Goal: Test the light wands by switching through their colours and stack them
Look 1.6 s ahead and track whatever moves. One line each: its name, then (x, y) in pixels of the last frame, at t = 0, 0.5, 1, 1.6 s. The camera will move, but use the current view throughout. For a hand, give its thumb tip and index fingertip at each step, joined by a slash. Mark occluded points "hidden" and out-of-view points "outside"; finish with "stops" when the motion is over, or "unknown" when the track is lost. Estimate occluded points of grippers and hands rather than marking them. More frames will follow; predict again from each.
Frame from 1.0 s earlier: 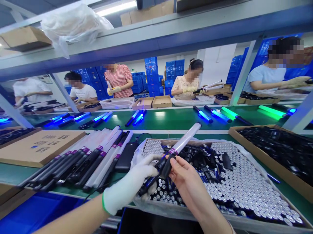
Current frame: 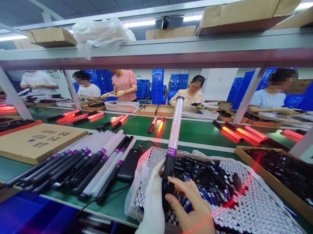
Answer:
light wand with black handle and purple label: (171, 153) (173, 152) (178, 154) (176, 153)
black plastic battery cover: (169, 187) (171, 185) (176, 187) (175, 188)
left hand: (160, 169)/(163, 160) (166, 173)/(173, 168) (173, 176)/(173, 163) (173, 177)/(172, 164)
right hand: (168, 193)/(168, 180) (170, 191)/(178, 165) (174, 194)/(174, 177) (178, 193)/(174, 180)

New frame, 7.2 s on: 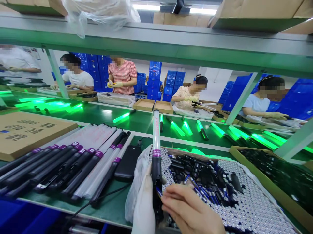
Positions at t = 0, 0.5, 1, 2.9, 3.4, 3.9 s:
light wand with black handle and purple label: hidden (163, 156) (165, 155) (169, 152) stops
small blue battery: hidden hidden hidden hidden (187, 180) (175, 186)
right hand: (172, 205)/(161, 201) (168, 202)/(171, 198) (171, 183)/(170, 166) (177, 196)/(177, 192) (183, 194)/(177, 192) (178, 181)/(175, 178)

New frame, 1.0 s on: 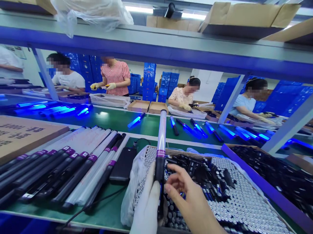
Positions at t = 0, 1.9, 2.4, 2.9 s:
small blue battery: hidden hidden (182, 179) (171, 186)
left hand: (161, 184)/(157, 167) (166, 183)/(163, 170) (165, 182)/(165, 176) (164, 181)/(163, 169)
right hand: (167, 183)/(166, 166) (173, 196)/(173, 193) (179, 194)/(174, 192) (173, 181)/(171, 178)

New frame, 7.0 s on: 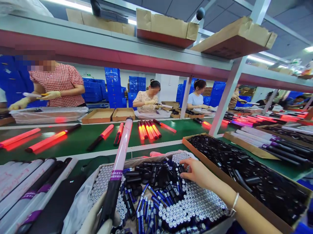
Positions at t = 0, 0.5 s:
black plastic battery cover: (185, 169) (143, 224)
right hand: (183, 173)/(179, 164) (142, 224)/(145, 208)

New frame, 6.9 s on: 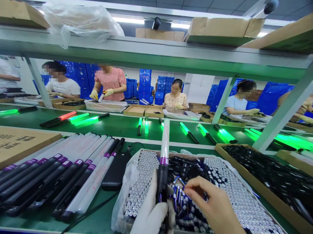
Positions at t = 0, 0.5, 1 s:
small blue battery: hidden (172, 186) (162, 192)
left hand: (163, 197)/(155, 174) (157, 190)/(159, 179) (156, 188)/(159, 183)
right hand: (181, 190)/(182, 194) (174, 191)/(171, 188) (161, 193)/(165, 185)

